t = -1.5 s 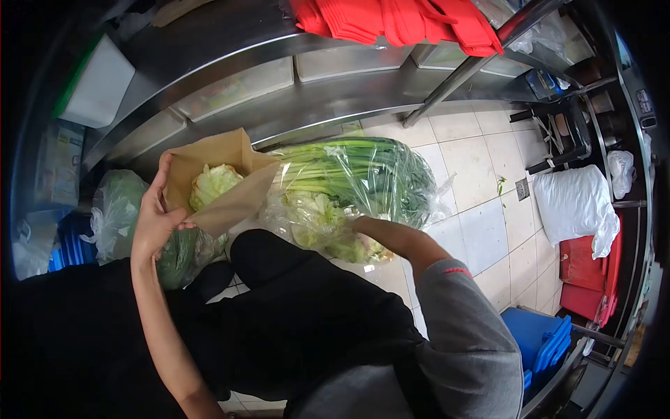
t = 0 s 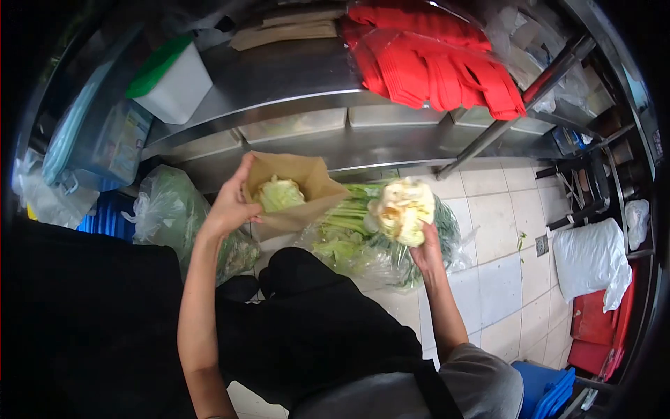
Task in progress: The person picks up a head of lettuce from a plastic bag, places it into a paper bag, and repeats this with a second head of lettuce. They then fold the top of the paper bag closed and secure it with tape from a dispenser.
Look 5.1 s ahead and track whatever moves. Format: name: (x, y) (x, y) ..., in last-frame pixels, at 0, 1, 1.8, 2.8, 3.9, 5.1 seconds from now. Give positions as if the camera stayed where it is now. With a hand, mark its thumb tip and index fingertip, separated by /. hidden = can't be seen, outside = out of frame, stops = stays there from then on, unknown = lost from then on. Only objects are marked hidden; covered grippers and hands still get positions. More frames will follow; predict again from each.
brown paper bag (open-topped, for lettuce): (291, 195) (306, 206) (267, 195) hidden hidden hidden
pale lettuce head with browned stem: (403, 212) (310, 211) (265, 192) hidden hidden hidden
left hand: (257, 209)/(253, 155) (279, 235)/(279, 169) (233, 228)/(223, 162) unknown
right hand: (415, 222)/(415, 206) (344, 234)/(331, 186) unknown

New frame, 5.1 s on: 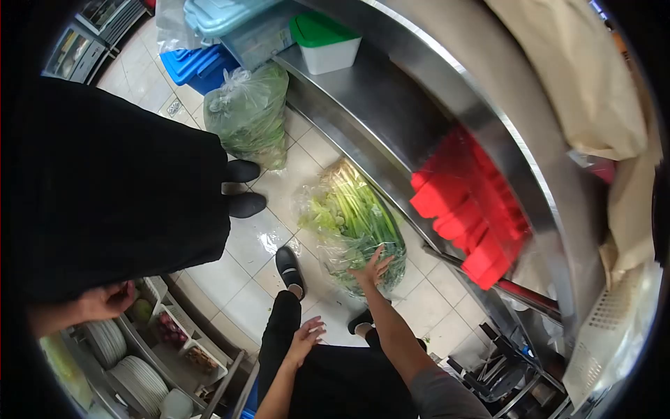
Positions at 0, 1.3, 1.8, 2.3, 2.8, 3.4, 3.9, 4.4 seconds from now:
brown paper bag (open-topped, for lettuce): (631, 215) (631, 215) (631, 215) (631, 215) (631, 215) (631, 215) (600, 161) hidden
clear plastic bag of green onions and lettuce: (354, 228) (313, 221) (283, 220) (295, 185) (291, 162) (310, 198) stops
left hand: (320, 331)/(319, 320) (310, 197)/(310, 188) (284, 207)/(295, 194) (302, 188)/(307, 184) (268, 170)/(268, 167) (274, 271)/(313, 224) unknown
right hand: (346, 270)/(384, 246) (326, 175)/(322, 171) (320, 193)/(312, 188) (323, 177)/(322, 174) (279, 149)/(295, 148) unknown

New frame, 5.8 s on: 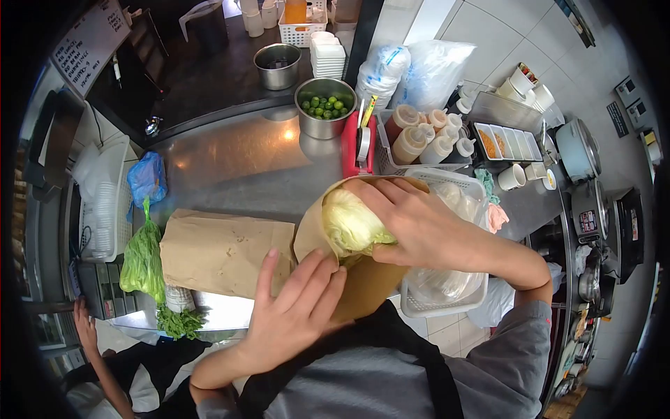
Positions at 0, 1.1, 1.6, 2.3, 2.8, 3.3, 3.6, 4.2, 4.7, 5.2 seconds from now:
brown paper bag (open-topped, for lettuce): (356, 257) (367, 273) (348, 267) (336, 287) (329, 284) (345, 267) (350, 262) (359, 279) (343, 291) (334, 291)
pale lettuce head with browned stem: (354, 221) (366, 267) (356, 260) (354, 285) (345, 286) (365, 267) (362, 262) (366, 272) hidden hidden
light green lettuce head: hidden (320, 287) (312, 286) (307, 315) (308, 304) (320, 282) hidden hidden hidden hidden
left hand: (330, 297)/(322, 283) (338, 331)/(339, 329) (342, 338)/(333, 336) (337, 278)/(351, 268) (351, 257)/(366, 255) (271, 275)/(258, 244) (348, 336)/(318, 270) (358, 300)/(349, 288) (323, 287)/(326, 290) (346, 297)/(332, 304)
right hand: (380, 241)/(359, 183) (363, 255)/(344, 251) (421, 221)/(405, 223) (420, 286)/(418, 273) (379, 302)/(389, 272) (394, 249)/(396, 247) (394, 243)/(392, 243) (385, 265)/(382, 262) (364, 313)/(371, 293) (364, 288)/(363, 278)

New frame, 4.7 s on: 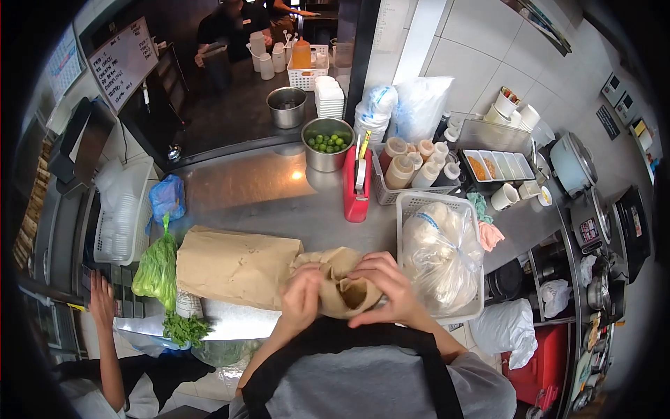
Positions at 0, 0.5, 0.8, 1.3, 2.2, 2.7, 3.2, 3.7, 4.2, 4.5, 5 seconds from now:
brown paper bag (open-topped, for lettuce): (337, 283) (331, 285) (330, 282) (350, 280) (362, 260) (330, 269) (328, 262) (321, 263) (325, 264) (327, 263) (334, 272)
left hand: (320, 276)/(323, 281) (340, 287)/(328, 294) (341, 282)/(336, 285) (342, 269)/(337, 279) (342, 298)/(328, 258) (339, 307)/(313, 255) (324, 279)/(303, 248) (302, 283)/(294, 258) (304, 267)/(304, 236) (313, 254)/(316, 228) (314, 246)/(324, 237)
right hand: (354, 297)/(359, 279) (354, 277)/(353, 269) (343, 299)/(353, 274) (362, 267)/(366, 260) (391, 245)/(394, 254) (327, 260)/(338, 232) (317, 255)/(330, 229) (317, 268)/(325, 253) (325, 241)/(326, 225) (328, 244)/(333, 224) (323, 246)/(324, 231)

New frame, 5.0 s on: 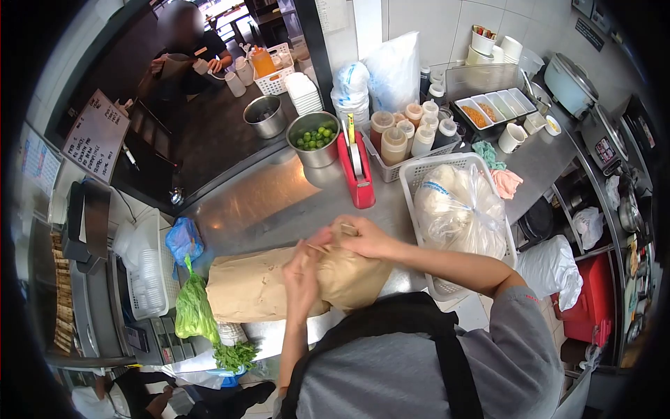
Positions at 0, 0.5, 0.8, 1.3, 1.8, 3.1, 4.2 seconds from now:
brown paper bag (open-topped, for lettuce): (349, 270) (346, 269) (346, 272) (350, 264) (346, 264) (336, 259) (348, 263)
left hand: (320, 251)/(328, 239) (358, 272)/(349, 250) (360, 279)/(352, 259) (354, 281)/(346, 261) (351, 283)/(343, 263) (350, 281)/(339, 257) (347, 288)/(342, 253)
right hand: (332, 247)/(330, 231) (341, 240)/(325, 231) (341, 246)/(342, 241) (359, 199)/(360, 189) (358, 179)/(361, 176) (350, 267)/(347, 234) (366, 178)/(373, 177)

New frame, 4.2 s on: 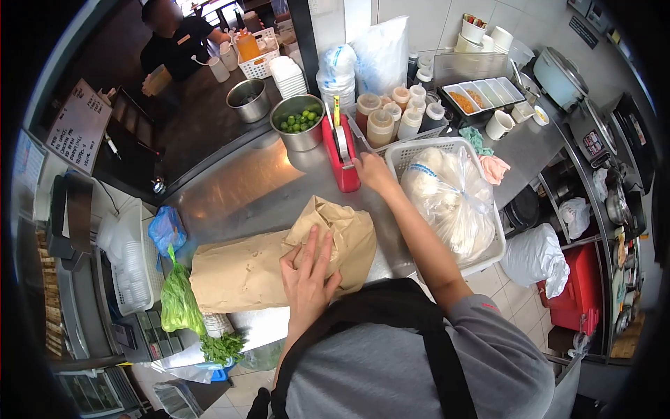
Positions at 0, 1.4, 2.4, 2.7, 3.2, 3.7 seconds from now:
brown paper bag (open-topped, for lettuce): (335, 246) (334, 247) (332, 246) (333, 245) (332, 244) (315, 232)
left hand: (334, 273)/(328, 236) (335, 273)/(334, 239) (335, 273)/(319, 227) (335, 271)/(327, 232) (328, 269)/(313, 231) (294, 229)/(266, 212)
right hand: (352, 160)/(359, 159) (344, 161)/(346, 161) (347, 240)/(338, 196) (341, 243)/(336, 205) (361, 217)/(357, 199) (346, 227)/(351, 207)

